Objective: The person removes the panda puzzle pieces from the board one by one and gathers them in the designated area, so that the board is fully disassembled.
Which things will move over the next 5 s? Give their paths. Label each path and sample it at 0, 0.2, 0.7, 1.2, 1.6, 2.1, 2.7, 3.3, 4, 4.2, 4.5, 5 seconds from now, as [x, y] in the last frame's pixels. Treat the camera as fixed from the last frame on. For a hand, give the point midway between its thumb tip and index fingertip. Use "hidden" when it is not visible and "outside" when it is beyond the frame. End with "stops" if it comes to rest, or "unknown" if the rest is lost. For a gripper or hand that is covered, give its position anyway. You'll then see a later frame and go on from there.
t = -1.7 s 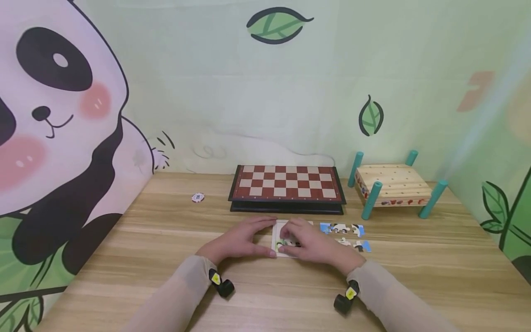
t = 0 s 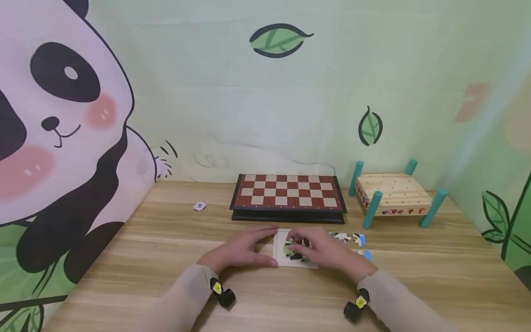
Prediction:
green leafy corner puzzle piece: [290, 250] [296, 246] [328, 249] [350, 257] [366, 260] [366, 262] [370, 263] [331, 266] [327, 271] stops
right hand: [283, 238] [290, 238] [319, 239] [340, 244] [353, 247] [354, 247] [355, 247] [322, 253] [290, 246] stops

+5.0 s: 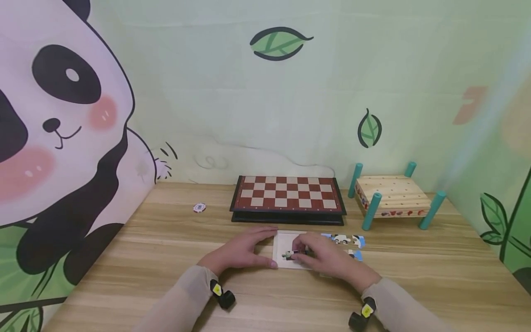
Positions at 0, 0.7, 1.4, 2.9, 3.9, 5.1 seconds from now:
black panda body puzzle piece: [292, 255] [293, 255] [294, 255] [346, 271] [347, 272] [348, 276]
right hand: [288, 247] [288, 246] [289, 245] [339, 260] [338, 263] [327, 250]

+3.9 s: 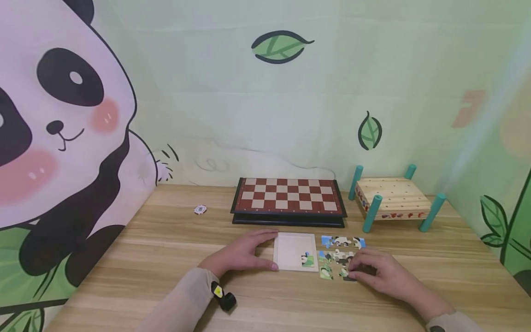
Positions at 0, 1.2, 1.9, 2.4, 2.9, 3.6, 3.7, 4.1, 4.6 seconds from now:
right hand: [339, 265] [328, 252] [297, 248] [297, 253] [298, 250] [298, 251] [298, 250] [298, 248] [305, 245]

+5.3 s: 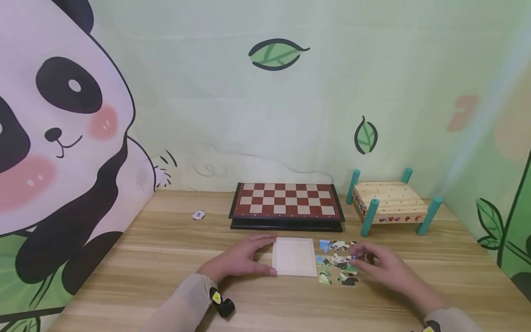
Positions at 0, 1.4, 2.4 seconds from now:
green and blue corner puzzle piece: [353, 264] [369, 281] [370, 284]
right hand: [340, 251] [354, 264] [353, 266]

